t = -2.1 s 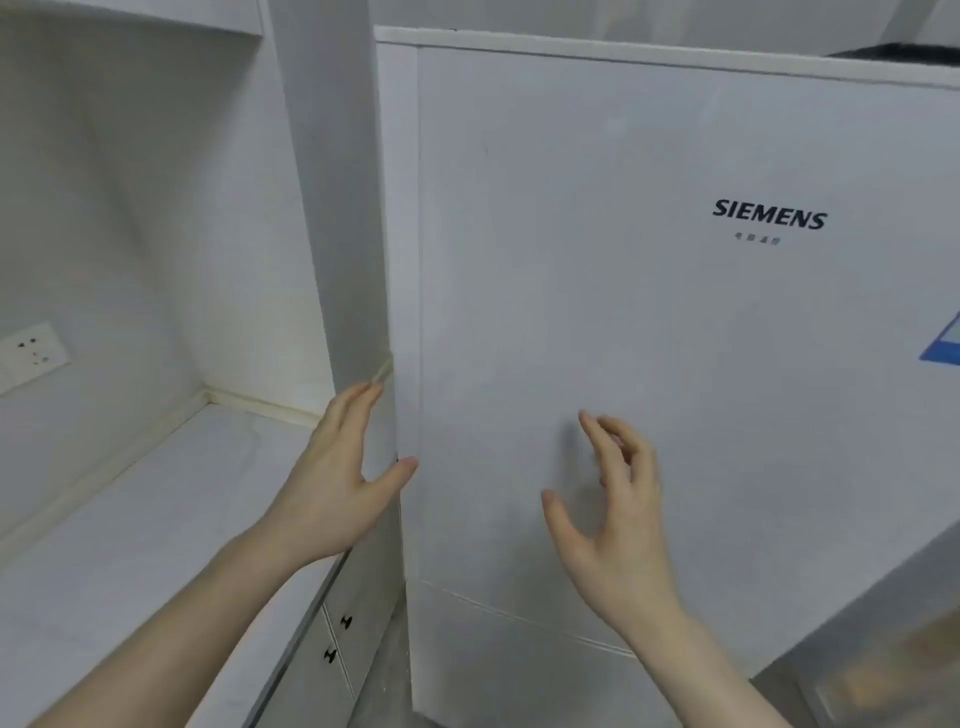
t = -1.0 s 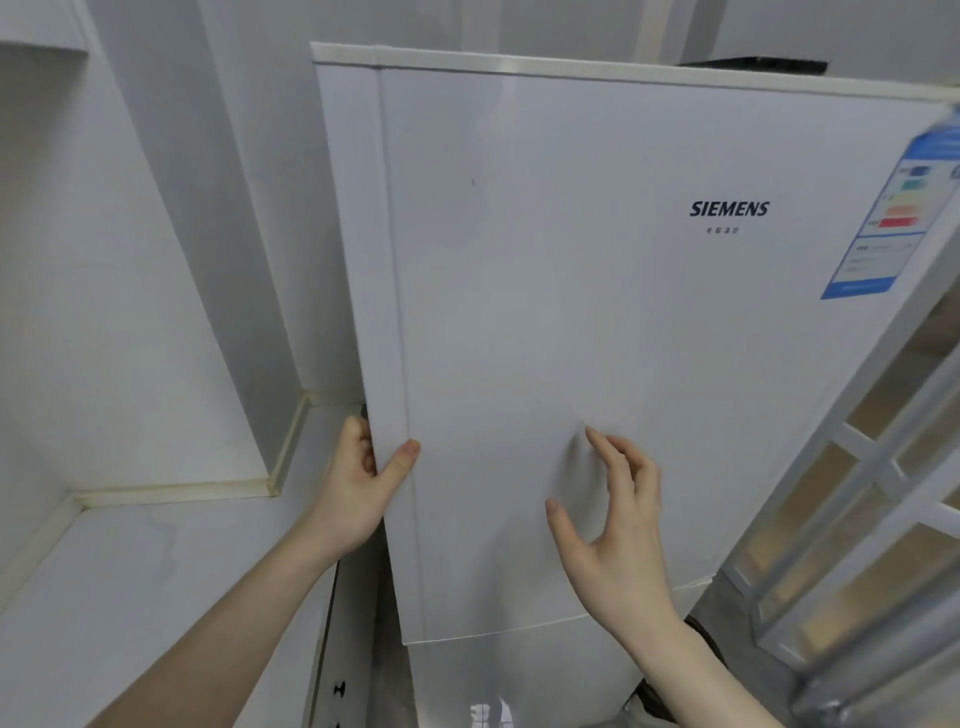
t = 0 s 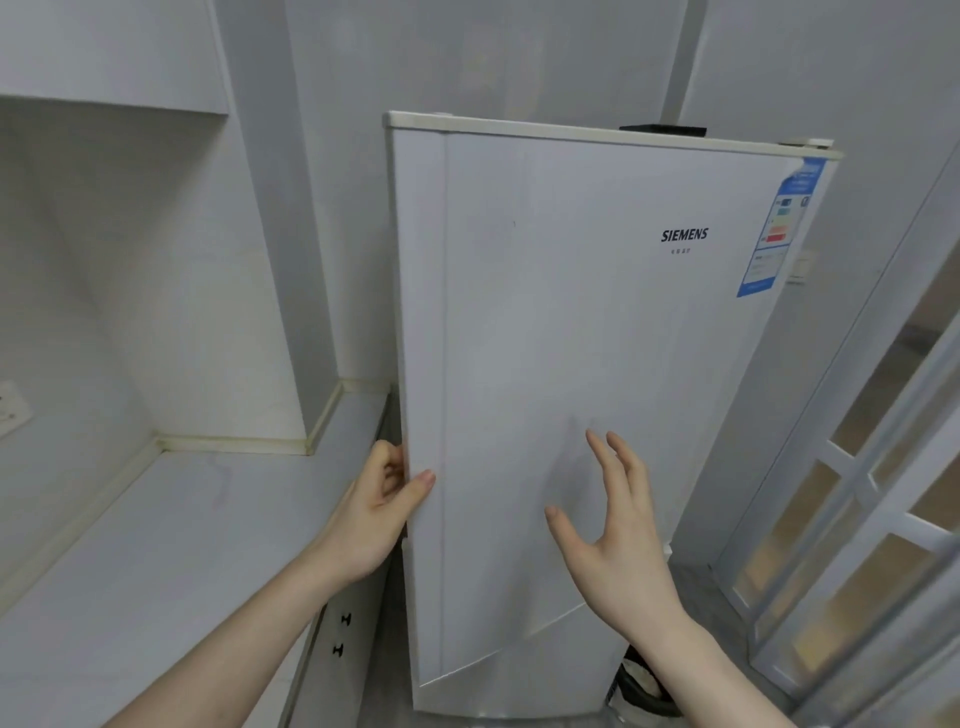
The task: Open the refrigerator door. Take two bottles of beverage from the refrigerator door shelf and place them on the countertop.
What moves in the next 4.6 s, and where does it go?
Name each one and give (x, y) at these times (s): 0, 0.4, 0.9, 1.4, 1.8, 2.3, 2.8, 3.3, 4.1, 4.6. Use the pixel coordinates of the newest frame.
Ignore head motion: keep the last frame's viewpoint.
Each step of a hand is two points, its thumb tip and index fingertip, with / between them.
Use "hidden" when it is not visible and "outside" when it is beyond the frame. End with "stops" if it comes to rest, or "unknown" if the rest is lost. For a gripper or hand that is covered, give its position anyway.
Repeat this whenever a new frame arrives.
white upper refrigerator door: (570, 375) (618, 430) (720, 526) (949, 553) outside outside outside outside stops
left hand: (430, 476)/(418, 476) (495, 594)/(503, 583) outside outside outside (793, 707)/(865, 713) (822, 681)/(879, 681) (821, 675)/(865, 664) outside outside
right hand: (554, 507)/(589, 431) (643, 637)/(694, 523) outside outside outside outside outside outside outside outside

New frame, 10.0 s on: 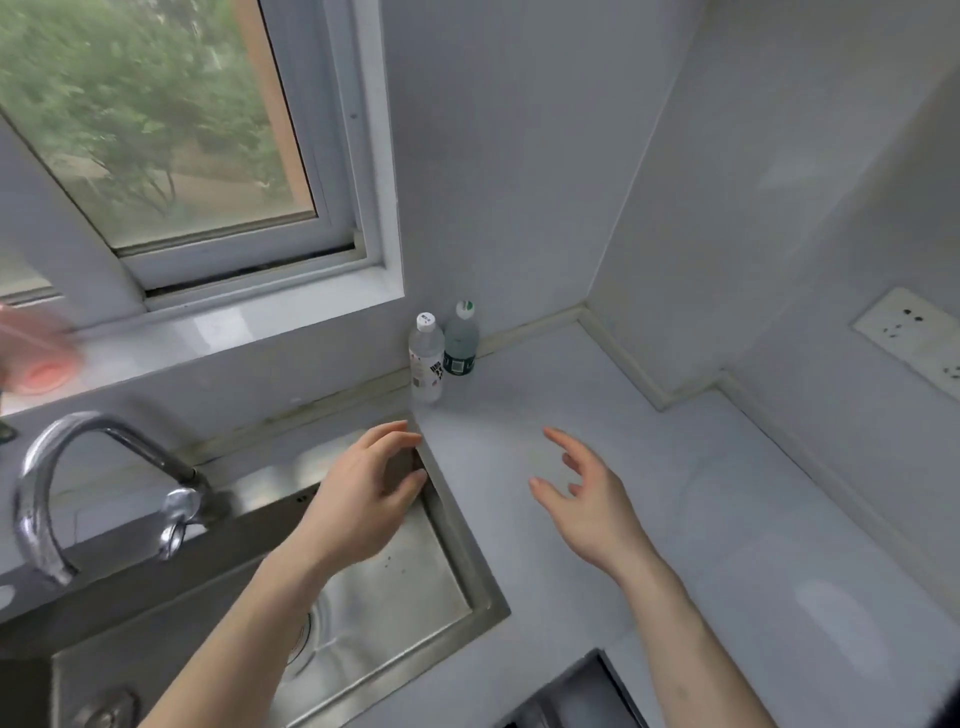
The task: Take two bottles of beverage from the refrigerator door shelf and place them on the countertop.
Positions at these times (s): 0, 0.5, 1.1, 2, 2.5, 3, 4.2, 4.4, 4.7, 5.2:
left hand: (421, 472)/(426, 443) (626, 649)/(646, 592) outside unknown
right hand: (536, 478)/(545, 429) outside/(747, 660) unknown

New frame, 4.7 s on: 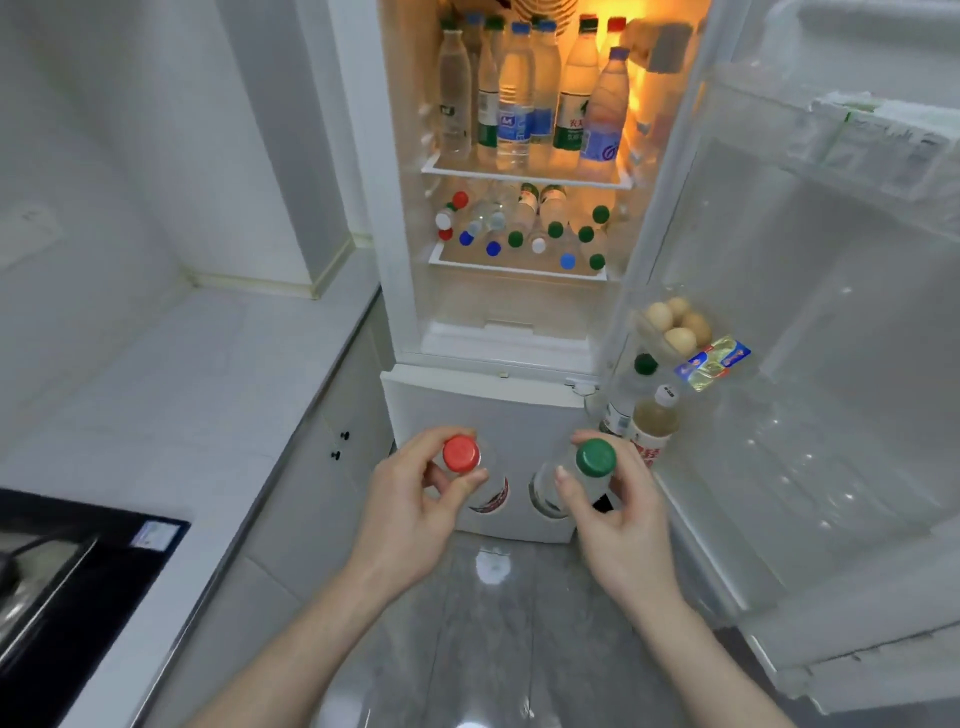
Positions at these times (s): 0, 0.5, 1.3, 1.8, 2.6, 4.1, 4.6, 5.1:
red-capped water bottle: (477, 476) (190, 634) outside hidden hidden hidden hidden hidden
green-capped water bottle: (571, 480) (325, 559) outside hidden hidden hidden hidden hidden
left hand: (482, 473)/(479, 442) (175, 624)/(152, 607) unknown
right hand: (560, 473)/(569, 446) (290, 552)/(288, 528) outside unknown

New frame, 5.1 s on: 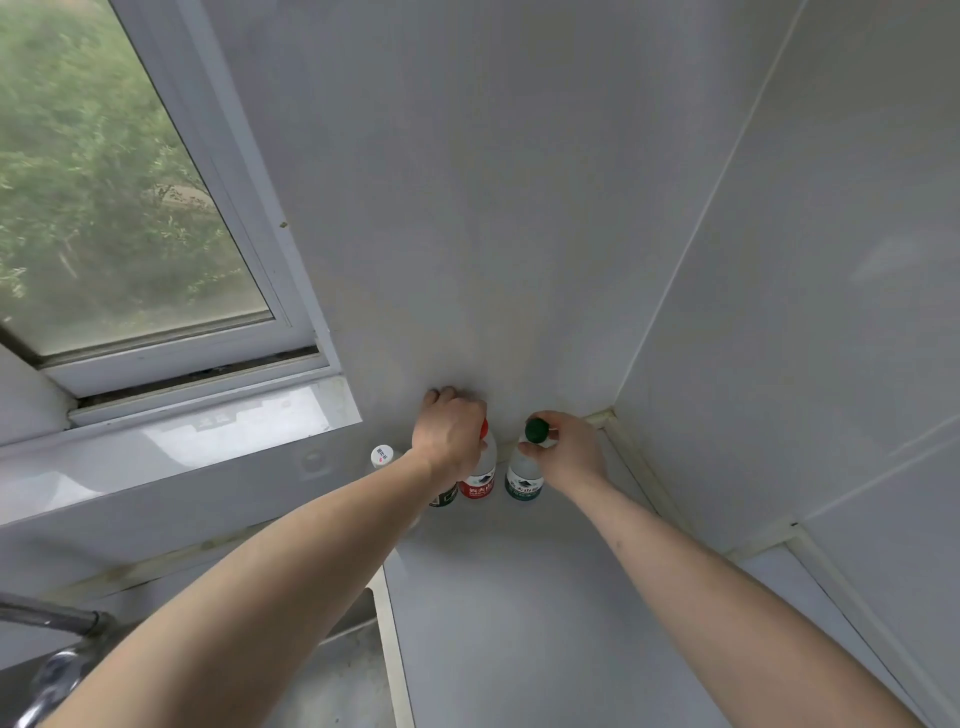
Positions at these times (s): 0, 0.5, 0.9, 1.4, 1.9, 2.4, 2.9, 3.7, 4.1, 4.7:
left hand: (481, 437)/(476, 426) (475, 433)/(475, 414) (458, 487)/(476, 443) (467, 719)/(490, 654) outside unknown
right hand: (523, 446)/(526, 428) (515, 432)/(518, 401) (542, 482)/(545, 426) (594, 716)/(608, 623) outside unknown

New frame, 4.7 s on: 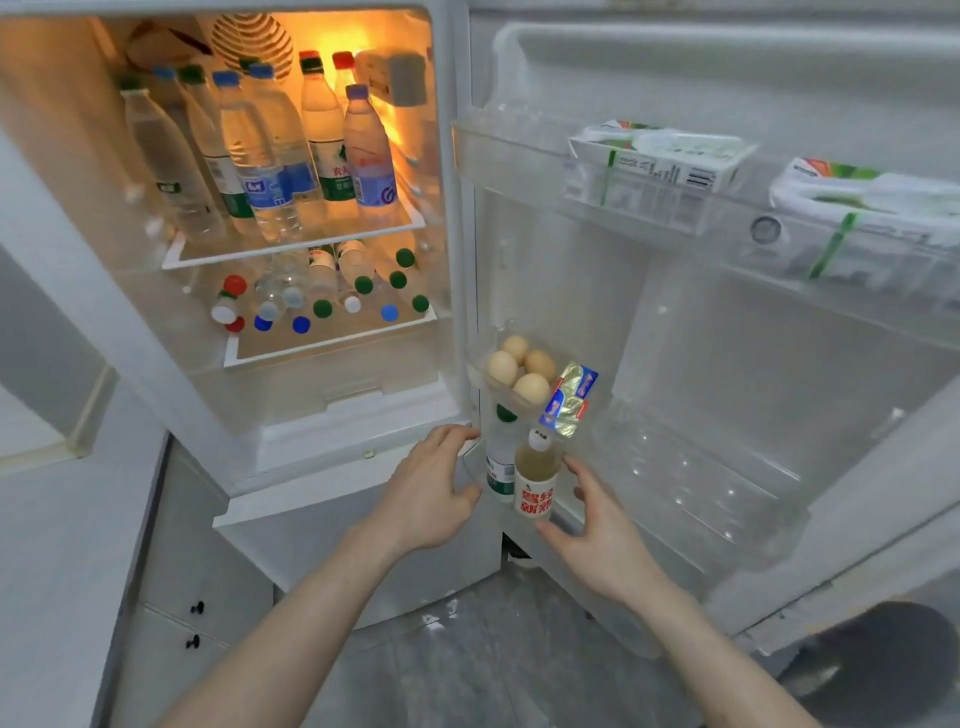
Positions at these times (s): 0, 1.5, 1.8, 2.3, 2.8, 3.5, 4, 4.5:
green-capped water bottle: (502, 453) (486, 458) (445, 446) (329, 532) outside hidden hidden hidden
pale yellow drink bottle with red lettering: (535, 476) (535, 491) (506, 475) (430, 491) (276, 727) hidden hidden hidden
left hand: (480, 479)/(476, 428) (465, 445)/(466, 425) (419, 430)/(415, 407) (322, 517)/(306, 498) outside unknown
right hand: (538, 520)/(553, 451) (515, 478)/(515, 466) (487, 465)/(472, 448) (427, 495)/(405, 480) outside unknown

